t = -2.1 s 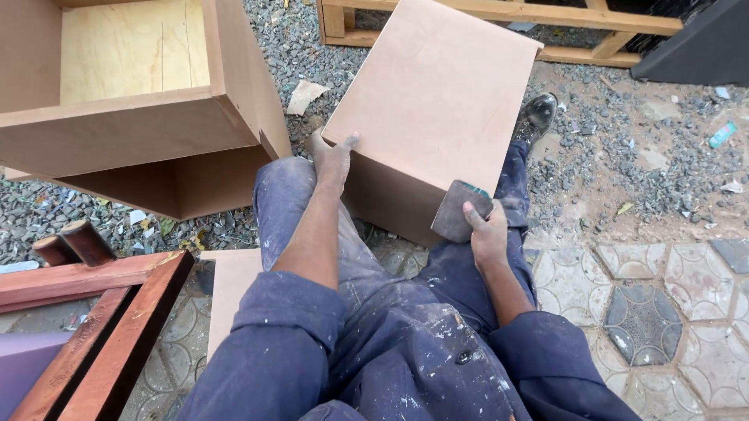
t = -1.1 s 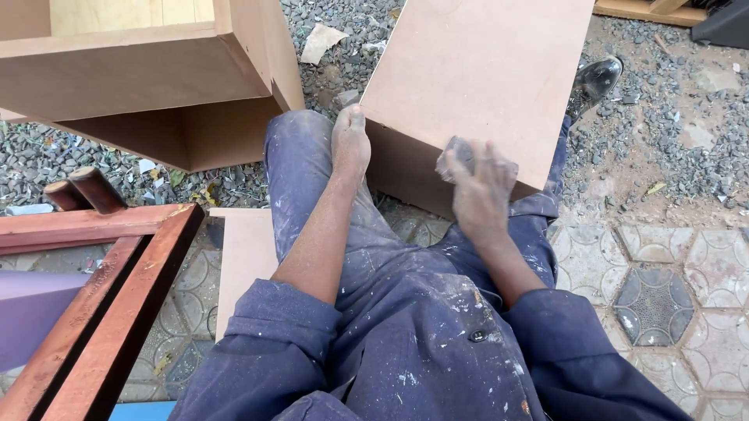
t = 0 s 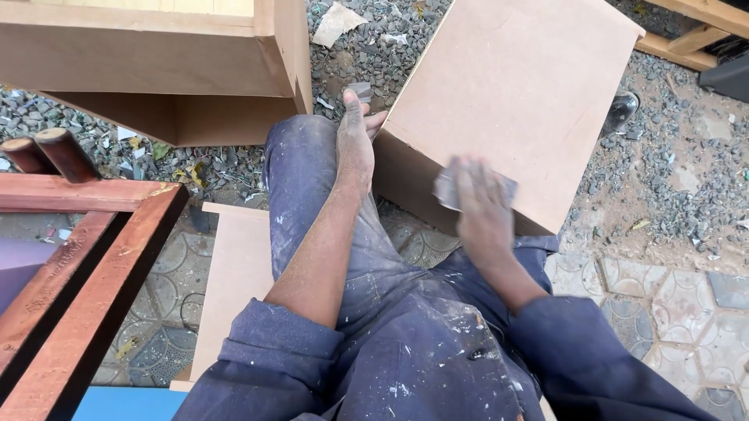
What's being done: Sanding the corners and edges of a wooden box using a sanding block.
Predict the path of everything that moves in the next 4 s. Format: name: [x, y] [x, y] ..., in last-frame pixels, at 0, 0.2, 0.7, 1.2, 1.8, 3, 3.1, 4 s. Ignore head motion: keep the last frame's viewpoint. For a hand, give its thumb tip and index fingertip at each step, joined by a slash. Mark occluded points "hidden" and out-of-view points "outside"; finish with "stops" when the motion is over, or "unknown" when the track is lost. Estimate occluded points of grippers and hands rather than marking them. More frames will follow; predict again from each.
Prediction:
gray sandpaper sanding block: [474, 189] [465, 184] [430, 175] [431, 180] [435, 166] [469, 183] [459, 181] [401, 121]
left hand: [342, 94]/[366, 104] [346, 93]/[372, 105] [394, 115]/[380, 105] [384, 118]/[386, 116] [371, 103]/[382, 112] [369, 96]/[387, 114] [367, 94]/[388, 114] [351, 93]/[385, 112]
right hand: [474, 208]/[462, 163] [461, 205]/[453, 156] [423, 194]/[416, 147] [416, 198]/[419, 153] [423, 180]/[414, 136] [466, 182]/[457, 167] [449, 186]/[452, 159] [381, 126]/[396, 78]

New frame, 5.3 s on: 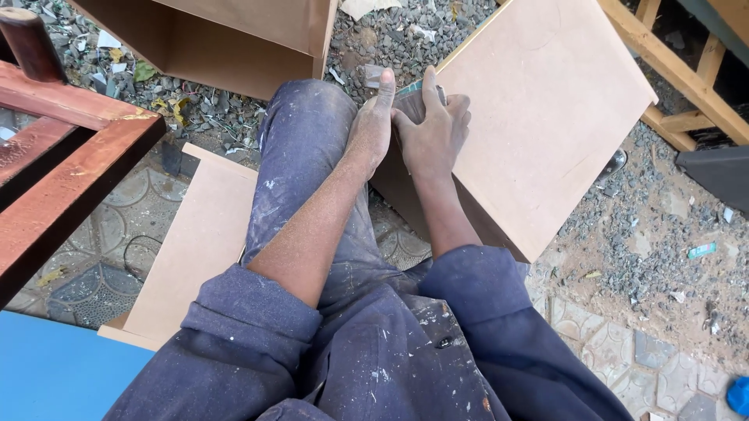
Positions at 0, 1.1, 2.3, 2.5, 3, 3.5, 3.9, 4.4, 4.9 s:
tan wooden drawer box: [527, 126] [527, 131] [530, 143] [532, 148] [533, 148] [530, 147] [528, 146] [528, 141] [527, 139]
gray sandpaper sanding block: [417, 108] [455, 186] [427, 172] [410, 140] [409, 133] [428, 160] [427, 159] [411, 180] [445, 182]
left hand: [381, 78]/[398, 112] [401, 111]/[408, 102] [397, 77]/[405, 101] [389, 76]/[405, 103] [388, 76]/[411, 105] [393, 76]/[406, 103] [396, 76]/[406, 103] [386, 75]/[406, 104] [387, 74]/[401, 105]
right hand: [393, 111]/[429, 72] [448, 213]/[460, 166] [434, 205]/[436, 150] [421, 173]/[415, 117] [421, 160]/[414, 115] [442, 191]/[433, 139] [444, 188]/[428, 146] [427, 194]/[421, 168] [455, 211]/[455, 160]

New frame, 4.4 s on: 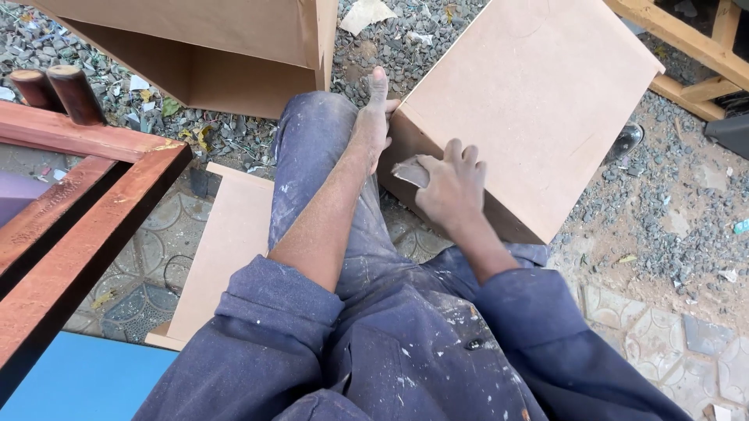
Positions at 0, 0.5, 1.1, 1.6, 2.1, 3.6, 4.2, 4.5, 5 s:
tan wooden drawer box: [522, 119] [523, 118] [529, 126] [537, 136] [525, 138] [525, 137] [525, 130] [518, 137] [517, 151]
gray sandpaper sanding block: [414, 173] [447, 171] [478, 204] [426, 143] [490, 224] [444, 255] [436, 245] [466, 256] [459, 251]
left hand: [375, 74]/[402, 102] [378, 74]/[398, 104] [385, 82]/[399, 109] [392, 84]/[406, 110] [454, 194]/[458, 158] [458, 215]/[494, 198] [434, 179]/[452, 140] [407, 162]/[408, 113] [451, 214]/[480, 179]
right hand: [431, 185]/[423, 161] [461, 197]/[455, 149] [487, 235]/[493, 187] [430, 163]/[422, 110] [492, 249]/[502, 205] [459, 261]/[454, 247] [483, 261]/[477, 249] [483, 262]/[477, 251] [476, 254]/[466, 245]

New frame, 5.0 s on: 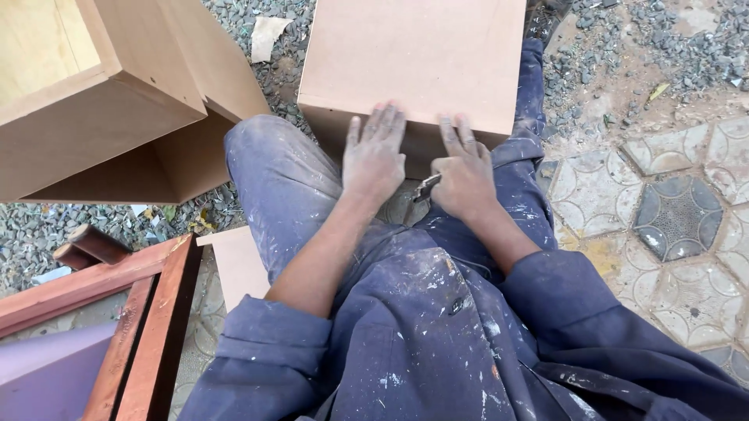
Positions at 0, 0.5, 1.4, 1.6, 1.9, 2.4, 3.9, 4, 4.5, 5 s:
tan wooden drawer box: [412, 66] [410, 67] [421, 68] [415, 62] [420, 51] [417, 57] [416, 61] [413, 58] [411, 59] [402, 56]
gray sandpaper sanding block: [427, 187] [440, 185] [495, 133] [482, 119] [333, 103] [499, 128] [521, 135] [515, 135] [533, 175] [507, 166]
left hand: [398, 160]/[400, 113] [361, 145]/[344, 99] [327, 101]/[292, 81] [297, 84]/[293, 83] [275, 75]/[303, 80] [345, 115]/[312, 86] [424, 170]/[417, 116] [425, 171]/[416, 116] [420, 170]/[414, 114] [478, 138]/[465, 87]
right hand: [442, 180]/[432, 178] [458, 180]/[454, 173] [473, 149]/[528, 92] [462, 141]/[501, 74] [326, 129]/[339, 77] [478, 148]/[518, 87] [502, 129]/[522, 116] [501, 134]/[520, 122] [528, 160]/[525, 162] [517, 145]/[502, 137]

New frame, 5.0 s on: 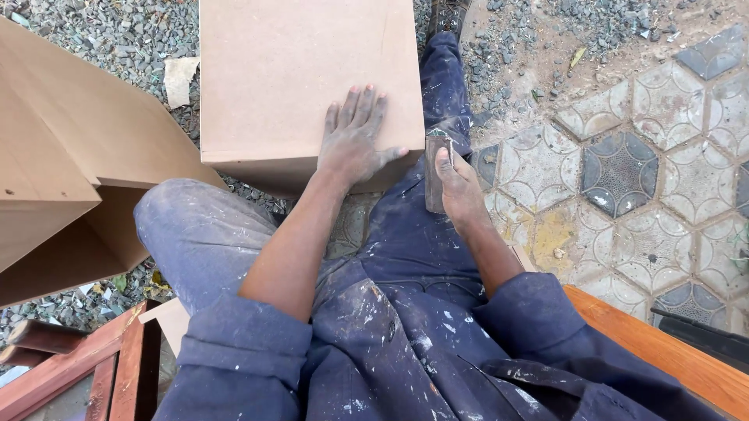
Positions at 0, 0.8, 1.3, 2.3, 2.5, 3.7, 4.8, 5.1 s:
tan wooden drawer box: [309, 84] [311, 86] [311, 81] [321, 94] [323, 94] [334, 95] [349, 90] [346, 93]
gray sandpaper sanding block: [439, 172] [434, 139] [436, 140] [447, 148] [437, 147] [455, 104] [384, 119] [428, 109]
left hand: [406, 149]/[383, 99] [410, 154]/[384, 98] [414, 156]/[388, 102] [363, 173]/[329, 134] [300, 159]/[245, 140] [348, 146]/[264, 114] [349, 154]/[268, 107] [349, 153]/[266, 105]
right hand: [442, 152]/[430, 142] [434, 115]/[427, 125] [442, 120]/[427, 128] [443, 161]/[451, 129] [440, 163]/[442, 131] [442, 124]/[442, 66] [378, 140]/[368, 88] [414, 129]/[408, 79]

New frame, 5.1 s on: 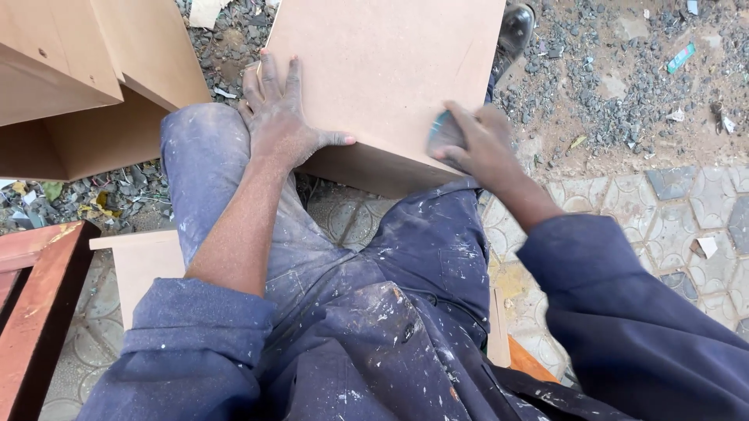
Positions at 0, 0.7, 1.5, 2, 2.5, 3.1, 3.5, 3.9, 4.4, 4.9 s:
tan wooden drawer box: [379, 84] [386, 81] [371, 80] [349, 87] [368, 83] [371, 77] [377, 73] [383, 74] [381, 71] [378, 78]
gray sandpaper sanding block: [447, 136] [389, 127] [479, 165] [472, 187] [434, 175] [427, 177] [389, 172] [396, 164] [367, 164] [504, 198]
left hand: [356, 142]/[293, 56] [351, 140]/[294, 61] [316, 132]/[281, 87] [414, 182]/[439, 152] [325, 120]/[247, 76] [325, 123]/[234, 76] [277, 91]/[247, 71] [297, 106]/[245, 62] [300, 111]/[255, 76] [299, 109]/[257, 77]
right hand: [428, 148]/[440, 100] [376, 148]/[385, 90] [462, 163]/[502, 132] [460, 193]/[466, 197] [422, 189]/[442, 156] [443, 197]/[430, 156] [408, 182]/[392, 141] [402, 170]/[382, 138] [376, 184]/[354, 139] [511, 228]/[520, 182]

